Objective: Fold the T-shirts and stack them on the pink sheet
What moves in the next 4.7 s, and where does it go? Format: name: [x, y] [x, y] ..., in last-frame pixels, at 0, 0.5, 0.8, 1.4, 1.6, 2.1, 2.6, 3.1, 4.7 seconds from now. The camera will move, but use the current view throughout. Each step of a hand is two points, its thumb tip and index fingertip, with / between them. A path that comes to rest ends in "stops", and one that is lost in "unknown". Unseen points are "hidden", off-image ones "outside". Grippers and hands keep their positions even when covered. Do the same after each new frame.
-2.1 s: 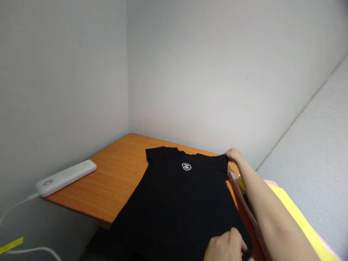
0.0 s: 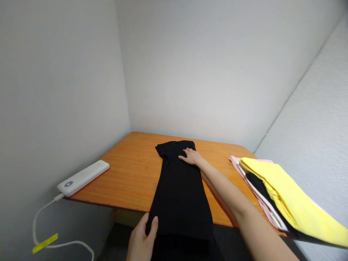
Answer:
black T-shirt with white logo: [181, 192] [182, 191] [182, 188] [175, 180] [175, 180] [174, 187] [180, 185] [180, 185] [195, 212]
left hand: [157, 217]/[159, 215] [152, 201]/[146, 218] [155, 158]/[152, 163] [164, 144]/[161, 143] [170, 140]/[166, 140] [183, 147]/[180, 147] [183, 157]/[182, 150] [187, 158]/[189, 151] [162, 248]/[167, 248]
right hand: [179, 155]/[184, 149] [173, 154]/[180, 146] [169, 159]/[175, 150] [169, 158]/[176, 149] [169, 158]/[176, 149] [164, 168]/[170, 155] [157, 194]/[165, 172] outside/[174, 225] [260, 253]/[250, 260]

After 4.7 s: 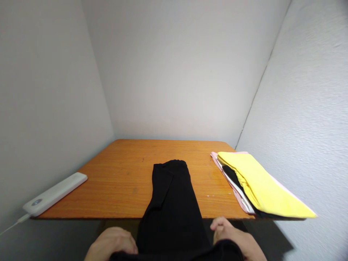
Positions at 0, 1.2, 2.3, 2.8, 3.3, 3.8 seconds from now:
black T-shirt with white logo: [172, 210] [170, 188] [170, 196] [208, 186] [264, 178] [258, 185]
left hand: [127, 249]/[137, 249] [170, 181]/[167, 171] [159, 175]/[148, 177] [194, 161]/[187, 159] [248, 147]/[238, 142] [255, 160]/[248, 156]
right hand: [218, 236]/[213, 245] [170, 181]/[177, 168] [187, 190]/[200, 186] [228, 181]/[236, 178] [290, 174]/[302, 175] [259, 175]/[258, 166]

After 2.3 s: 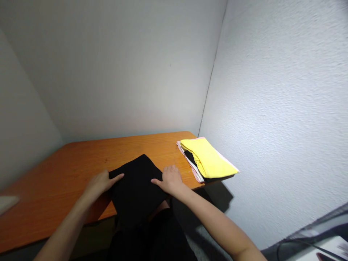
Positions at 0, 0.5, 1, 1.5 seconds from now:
black T-shirt with white logo: [137, 190] [168, 171] [210, 155] [207, 161]
left hand: [123, 173]/[112, 179] [155, 153]/[150, 152] [199, 133]/[193, 130] [205, 143]/[201, 140]
right hand: [151, 180]/[165, 173] [183, 163]/[189, 159] [224, 149]/[231, 148] [208, 154]/[208, 147]

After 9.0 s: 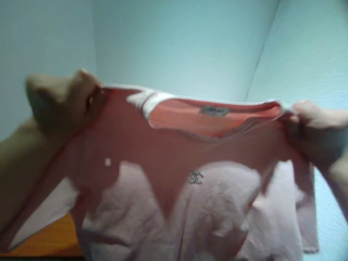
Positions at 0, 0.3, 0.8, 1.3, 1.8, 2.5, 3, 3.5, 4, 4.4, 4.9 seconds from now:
pink T-shirt: [185, 196] [175, 195] [166, 205] stops
left hand: [104, 103]/[94, 103] [154, 130]/[150, 131] [151, 162]/[147, 158] [153, 157]/[148, 153] [147, 169]/[145, 164] [139, 193]/[134, 180] [135, 201]/[130, 185] [170, 183]/[171, 174] [170, 178]/[169, 171] stops
right hand: [274, 124]/[274, 129] [205, 139]/[208, 139] [188, 165]/[193, 162] [185, 159]/[189, 156] [196, 171]/[200, 166] [202, 204]/[206, 187] [206, 217]/[207, 196] [181, 187]/[181, 174] [173, 178]/[172, 170] [175, 161]/[174, 157] [173, 159]/[174, 156]

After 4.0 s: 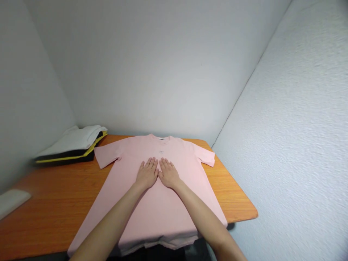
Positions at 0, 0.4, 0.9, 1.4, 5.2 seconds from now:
pink T-shirt: [158, 190] [158, 190] [158, 190] [158, 190] [138, 192]
right hand: [160, 170]/[160, 161] [164, 150]/[164, 146] [163, 148]/[164, 144] [156, 158]/[159, 151] [119, 142]/[122, 139]

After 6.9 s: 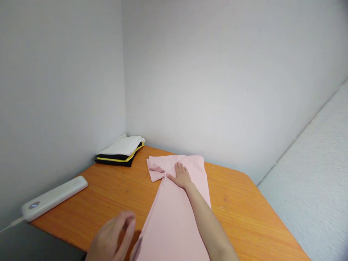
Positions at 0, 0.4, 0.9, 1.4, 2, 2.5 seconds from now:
pink T-shirt: [177, 207] [178, 198] [179, 193] [178, 193] [182, 194] [185, 191]
left hand: [138, 211]/[138, 208] [151, 156]/[151, 156] [149, 156]/[149, 156] [151, 157]/[150, 159] [179, 156]/[181, 158] [181, 174]/[181, 167]

